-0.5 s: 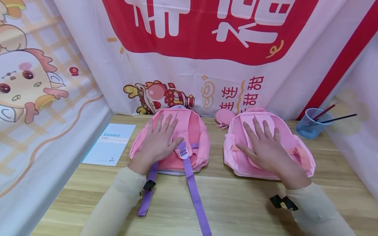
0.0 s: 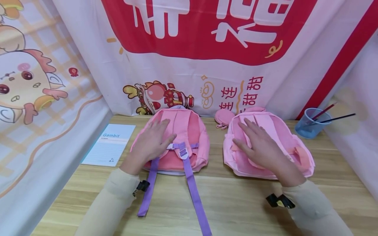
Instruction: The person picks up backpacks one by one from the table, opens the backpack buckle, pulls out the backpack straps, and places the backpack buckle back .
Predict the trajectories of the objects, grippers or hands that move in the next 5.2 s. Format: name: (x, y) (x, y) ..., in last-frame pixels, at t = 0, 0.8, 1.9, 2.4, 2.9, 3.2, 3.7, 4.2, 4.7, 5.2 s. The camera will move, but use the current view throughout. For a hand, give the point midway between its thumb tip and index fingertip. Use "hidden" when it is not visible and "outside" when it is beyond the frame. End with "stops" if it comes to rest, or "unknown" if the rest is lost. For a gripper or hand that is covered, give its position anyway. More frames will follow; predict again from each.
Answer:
left hand: (170, 127) (161, 139) (165, 147) (166, 147) (166, 148) (166, 147) (164, 144) stops
right hand: (232, 131) (206, 137) (174, 143) (171, 145) (169, 147) (168, 146) (169, 145) stops

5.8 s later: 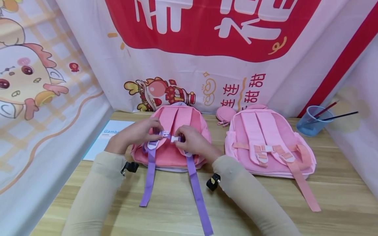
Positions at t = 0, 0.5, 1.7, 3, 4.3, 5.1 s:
left hand: (161, 137) (160, 133) (160, 131) stops
right hand: (172, 141) (169, 135) (169, 128) (165, 126) stops

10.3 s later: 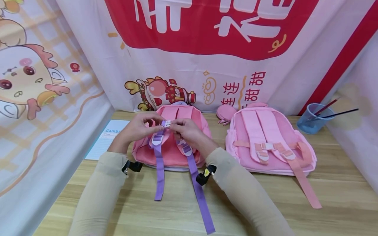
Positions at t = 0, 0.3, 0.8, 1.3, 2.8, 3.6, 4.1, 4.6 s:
left hand: (162, 125) (161, 125) (162, 127) (163, 127) (164, 129) (162, 129) (164, 130) (164, 133)
right hand: (165, 126) (167, 127) (166, 126) (168, 127) (168, 127) (170, 128) (174, 127) (177, 126)

